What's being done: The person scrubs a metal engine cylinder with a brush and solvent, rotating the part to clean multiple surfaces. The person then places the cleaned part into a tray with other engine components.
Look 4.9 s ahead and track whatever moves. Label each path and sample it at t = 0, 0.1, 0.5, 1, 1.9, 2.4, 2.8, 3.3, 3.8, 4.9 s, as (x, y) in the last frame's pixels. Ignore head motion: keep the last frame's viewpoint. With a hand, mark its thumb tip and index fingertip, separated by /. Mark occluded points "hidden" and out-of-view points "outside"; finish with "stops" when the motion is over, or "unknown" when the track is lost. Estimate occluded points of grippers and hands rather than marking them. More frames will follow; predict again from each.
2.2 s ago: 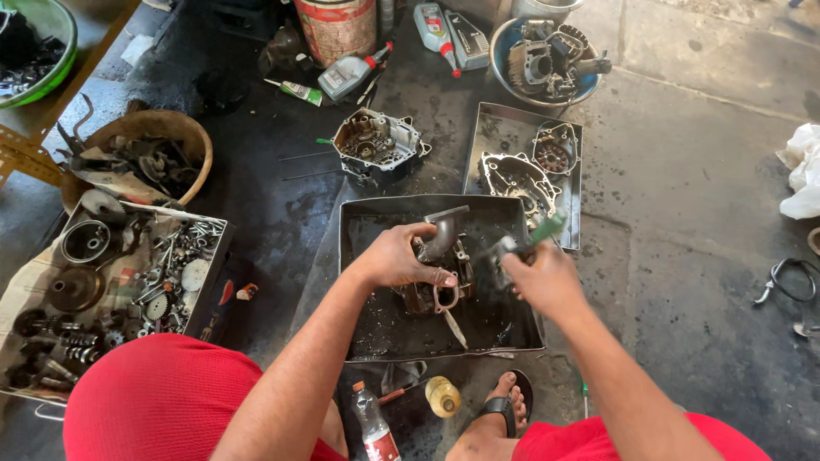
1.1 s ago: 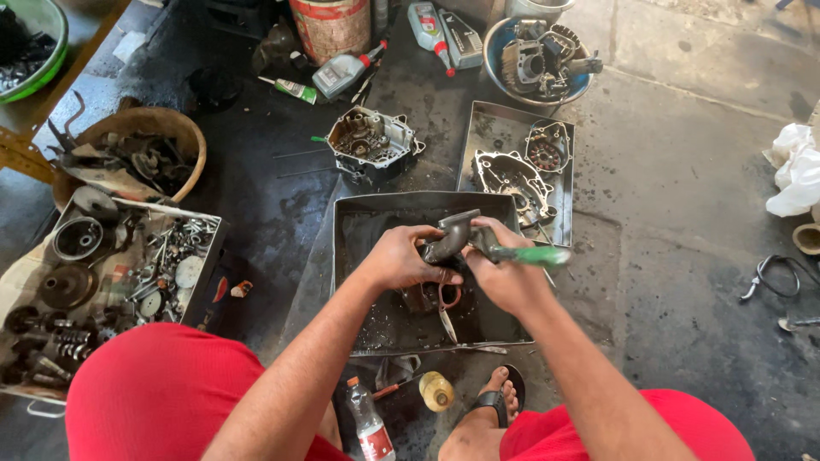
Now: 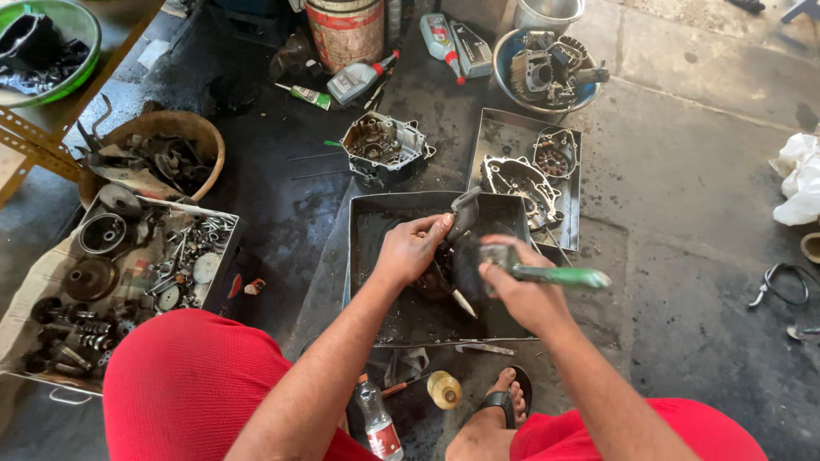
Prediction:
metal engine cylinder head with intake pipe: (439, 256) (441, 255) (445, 257) (455, 249) (428, 260) (411, 247) (406, 254) (409, 250) (413, 237) (420, 239)
green-handled paintbrush: (525, 269) (518, 268) (515, 249) (526, 270) (526, 274) (512, 254) (479, 253) (489, 252) (461, 242) (502, 244)
left hand: (448, 220)/(443, 218) (450, 222)/(442, 219) (458, 236)/(441, 219) (461, 247)/(452, 210) (407, 277)/(435, 235) (400, 247)/(398, 230) (406, 260)/(417, 229) (399, 254)/(411, 235) (413, 221)/(393, 205) (420, 204)/(418, 204)
right hand: (479, 271)/(478, 247) (486, 259)/(486, 236) (484, 250)/(485, 228) (501, 257)/(508, 231) (499, 271)/(503, 245) (484, 260)/(479, 236) (443, 253)/(439, 226) (449, 251)/(447, 228) (452, 250)/(443, 227) (481, 243)/(483, 219)

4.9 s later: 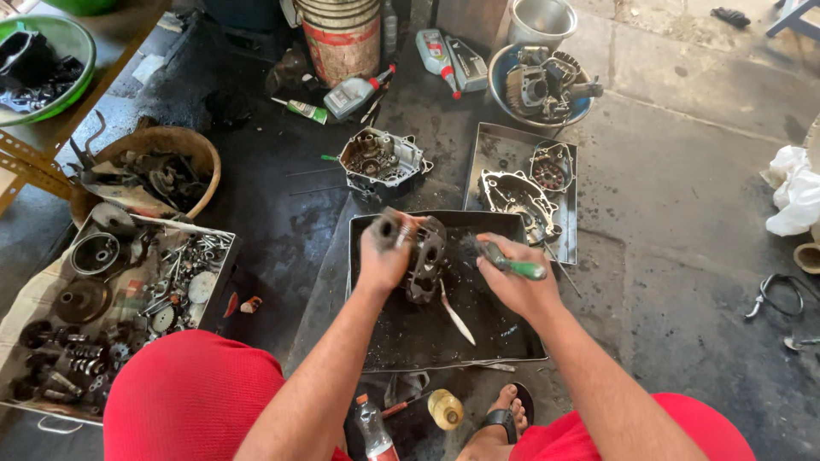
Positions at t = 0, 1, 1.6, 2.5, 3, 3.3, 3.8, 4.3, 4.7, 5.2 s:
metal engine cylinder head with intake pipe: (420, 256) (404, 237) (415, 237) (450, 209) (438, 236) (457, 250) (508, 233) (577, 194) (542, 224) (532, 220)
green-handled paintbrush: (502, 261) (507, 305) (464, 300) (492, 293) (482, 306) (482, 315) stops
left hand: (420, 221)/(417, 221) (346, 193)/(348, 190) (359, 199)/(358, 198) (450, 262)/(439, 254) (410, 192)/(409, 193) (388, 182)/(398, 186) (446, 206)/(438, 184) (429, 294)/(433, 265) (439, 281)/(447, 258) (435, 282)/(447, 261)
right hand: (481, 260)/(483, 236) (480, 306)/(474, 278) (433, 301)/(445, 292) (477, 309)/(485, 289) (495, 291)/(509, 289) (530, 265)/(487, 248) (536, 241)/(510, 228) (583, 186)/(580, 199) (550, 207)/(539, 220) (552, 210)/(551, 224)

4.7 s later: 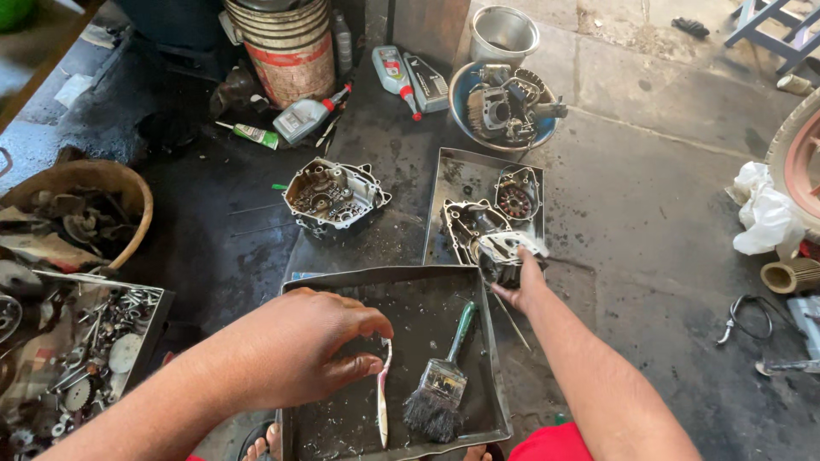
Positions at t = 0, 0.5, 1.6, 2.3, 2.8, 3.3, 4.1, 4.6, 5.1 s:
left hand: (378, 375)/(391, 339) (372, 378)/(390, 342) (345, 364)/(357, 328) (351, 408)/(359, 371) (336, 416)/(345, 381) (294, 378)/(304, 345) (296, 335)/(304, 311) (280, 365)/(294, 335) (278, 345)/(293, 316)
right hand: (518, 238)/(508, 250) (520, 242)/(520, 254) (467, 340)/(465, 313) (455, 337)/(451, 316) (431, 361)/(429, 338) (352, 416)/(353, 392) (285, 450)/(271, 341) (373, 379)/(376, 375) (375, 351)/(376, 346)

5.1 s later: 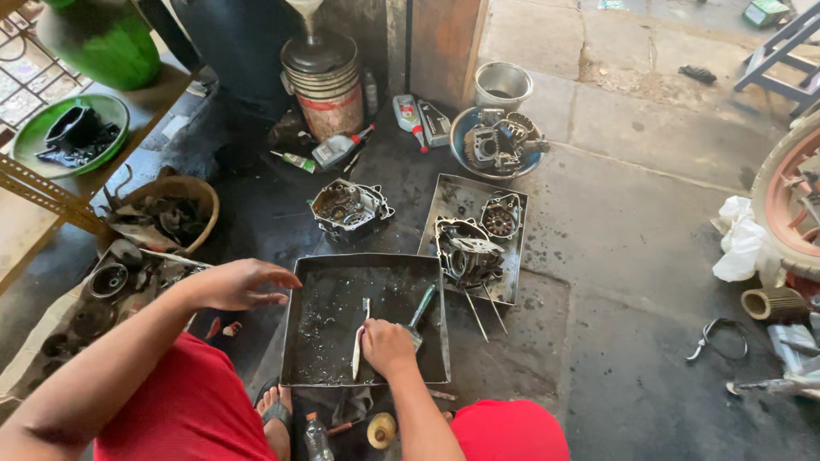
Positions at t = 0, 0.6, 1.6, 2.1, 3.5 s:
right hand: (364, 328)/(366, 325) (363, 339)/(365, 338) (356, 333)/(358, 330) (354, 333)/(357, 330) (345, 322)/(349, 322)

